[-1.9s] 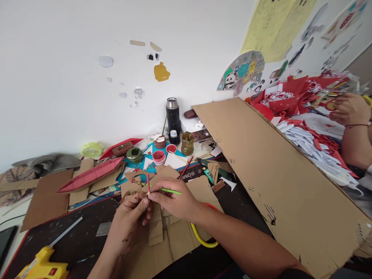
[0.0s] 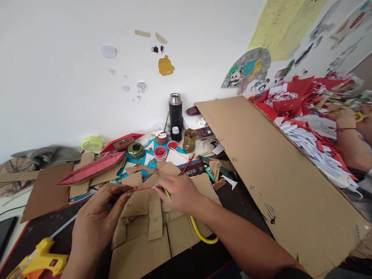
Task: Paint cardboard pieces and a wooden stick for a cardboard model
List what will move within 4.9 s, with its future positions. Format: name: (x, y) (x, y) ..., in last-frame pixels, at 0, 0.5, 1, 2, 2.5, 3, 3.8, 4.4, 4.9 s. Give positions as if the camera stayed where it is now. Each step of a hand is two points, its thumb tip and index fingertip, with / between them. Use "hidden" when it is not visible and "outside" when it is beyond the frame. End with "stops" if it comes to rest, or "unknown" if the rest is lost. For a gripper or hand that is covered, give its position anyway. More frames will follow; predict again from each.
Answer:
thin wooden stick painted red: (142, 189) (129, 180) (129, 177) (132, 176) stops
green paintbrush: (164, 187) (177, 174) (174, 182) (176, 178) (172, 184) (171, 185) (172, 183) (169, 186) (172, 179)
left hand: (131, 191)/(132, 192) (112, 183)/(112, 187) (114, 180)/(113, 184) (120, 182)/(115, 183) (122, 182)/(115, 182) unknown
right hand: (154, 188)/(158, 190) (169, 172)/(162, 178) (167, 179)/(158, 188) (170, 174)/(161, 184) (166, 179)/(158, 189) (165, 181)/(157, 191) (166, 179)/(159, 191) (164, 182)/(156, 192) (166, 175)/(159, 187)

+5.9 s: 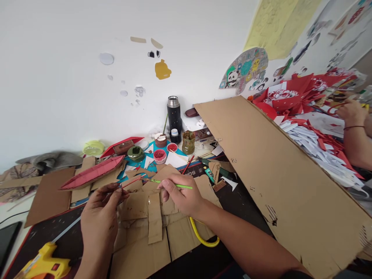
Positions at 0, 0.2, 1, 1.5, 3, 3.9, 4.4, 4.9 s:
right hand: (163, 180)/(157, 191) (166, 174)/(160, 186) (165, 177)/(159, 188) (162, 179)/(157, 191) (161, 179)/(157, 191) (160, 181)/(156, 192) (155, 188)/(154, 197) (159, 184)/(157, 195)

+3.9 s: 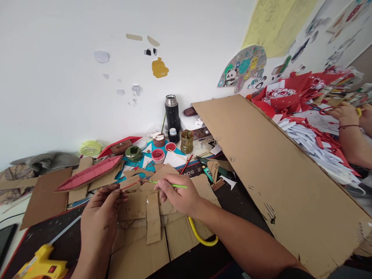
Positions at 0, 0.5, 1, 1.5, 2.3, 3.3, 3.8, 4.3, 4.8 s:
right hand: (158, 181)/(154, 192) (153, 188)/(152, 197) (157, 183)/(155, 194) (158, 179)/(157, 192) (157, 181)/(155, 193) (158, 180)/(156, 191) (160, 176)/(157, 188) (158, 179)/(156, 190) (158, 179)/(156, 190)

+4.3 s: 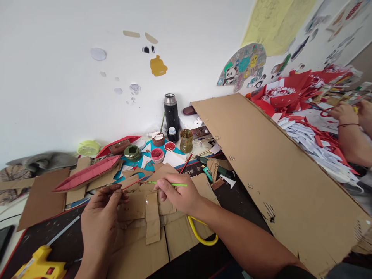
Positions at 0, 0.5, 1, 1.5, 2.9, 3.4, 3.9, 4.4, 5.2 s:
green paintbrush: (165, 184) (165, 184) (169, 177) (169, 179) (165, 183) (165, 182) (168, 179) (169, 178) (173, 176)
right hand: (157, 179)/(155, 190) (157, 179)/(155, 190) (162, 173)/(159, 184) (162, 173)/(159, 184) (157, 179)/(155, 190) (157, 178)/(156, 190) (159, 175)/(157, 187) (162, 172)/(159, 184) (163, 174)/(163, 183)

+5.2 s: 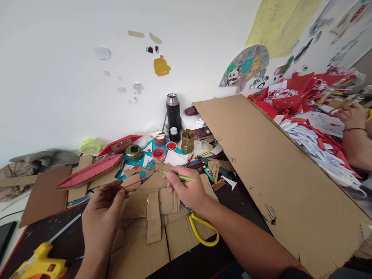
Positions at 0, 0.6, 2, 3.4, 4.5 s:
thin wooden stick painted red: (137, 181) (135, 183) (143, 184) (139, 187) (145, 132)
green paintbrush: (176, 176) (173, 176) (167, 180) (168, 183) (173, 180)
left hand: (126, 187)/(120, 184) (122, 186)/(117, 185) (123, 191)/(122, 181) (128, 186)/(125, 186) (140, 125)/(139, 128)
right hand: (165, 173)/(165, 183) (166, 171)/(163, 182) (155, 184)/(155, 185) (155, 186)/(154, 187) (161, 181)/(158, 185)

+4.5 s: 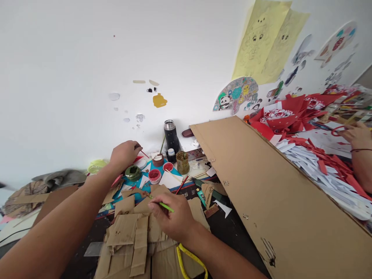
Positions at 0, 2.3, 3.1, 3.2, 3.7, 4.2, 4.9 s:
green paintbrush: (161, 204) (152, 219) (177, 185) (177, 184) (169, 172) (165, 170) hidden
right hand: (147, 205)/(147, 208) (139, 221)/(143, 220) (168, 178)/(167, 187) (167, 178)/(166, 186) (157, 167)/(160, 174) (155, 170)/(160, 170) (167, 196)/(175, 206)

